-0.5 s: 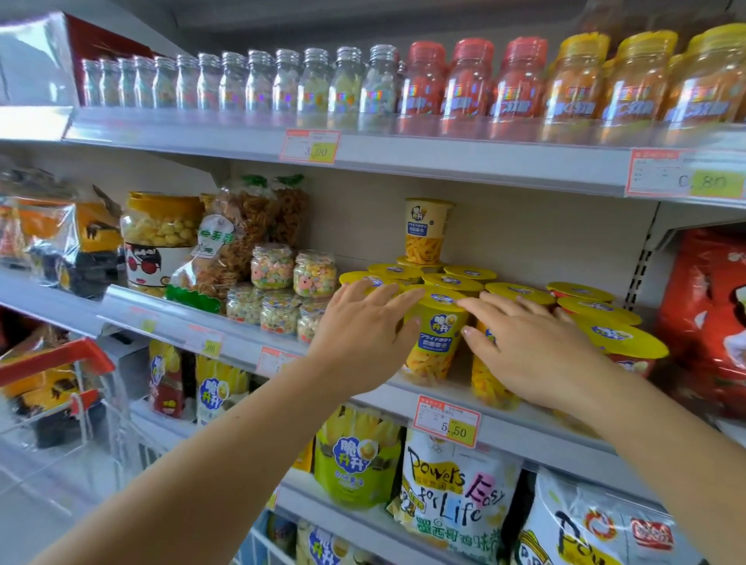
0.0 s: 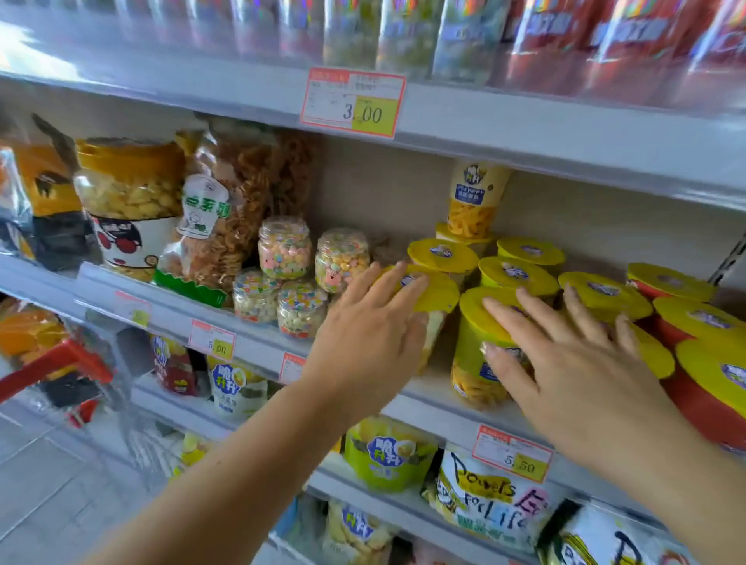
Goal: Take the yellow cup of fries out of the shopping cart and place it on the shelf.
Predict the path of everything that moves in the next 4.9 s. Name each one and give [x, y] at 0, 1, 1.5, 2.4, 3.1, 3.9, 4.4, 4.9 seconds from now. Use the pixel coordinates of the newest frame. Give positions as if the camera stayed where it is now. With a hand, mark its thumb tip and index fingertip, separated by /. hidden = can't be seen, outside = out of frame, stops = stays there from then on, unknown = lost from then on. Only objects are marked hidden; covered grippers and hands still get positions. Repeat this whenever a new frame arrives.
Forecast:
left hand: [425, 313]/[424, 279] [274, 262]/[286, 213] [136, 234]/[157, 182] outside outside outside outside outside
right hand: [495, 339]/[487, 285] [294, 280]/[319, 239] [196, 261]/[217, 203] outside outside outside outside outside

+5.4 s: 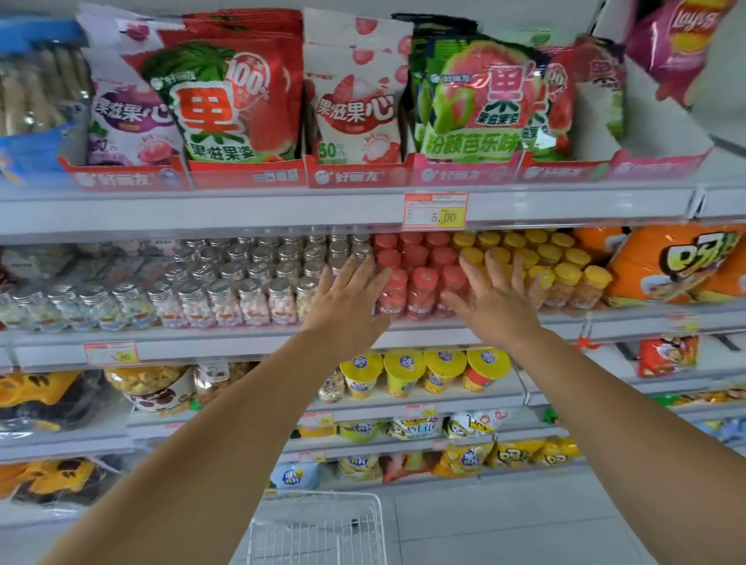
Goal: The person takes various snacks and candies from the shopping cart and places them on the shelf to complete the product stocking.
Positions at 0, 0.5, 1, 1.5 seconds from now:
left hand: [392, 307]/[385, 260] [439, 295]/[429, 252] [507, 304]/[497, 263] [505, 306]/[492, 264]
right hand: [444, 293]/[462, 256] [478, 279]/[493, 247] [541, 285]/[554, 260] [544, 293]/[558, 258]

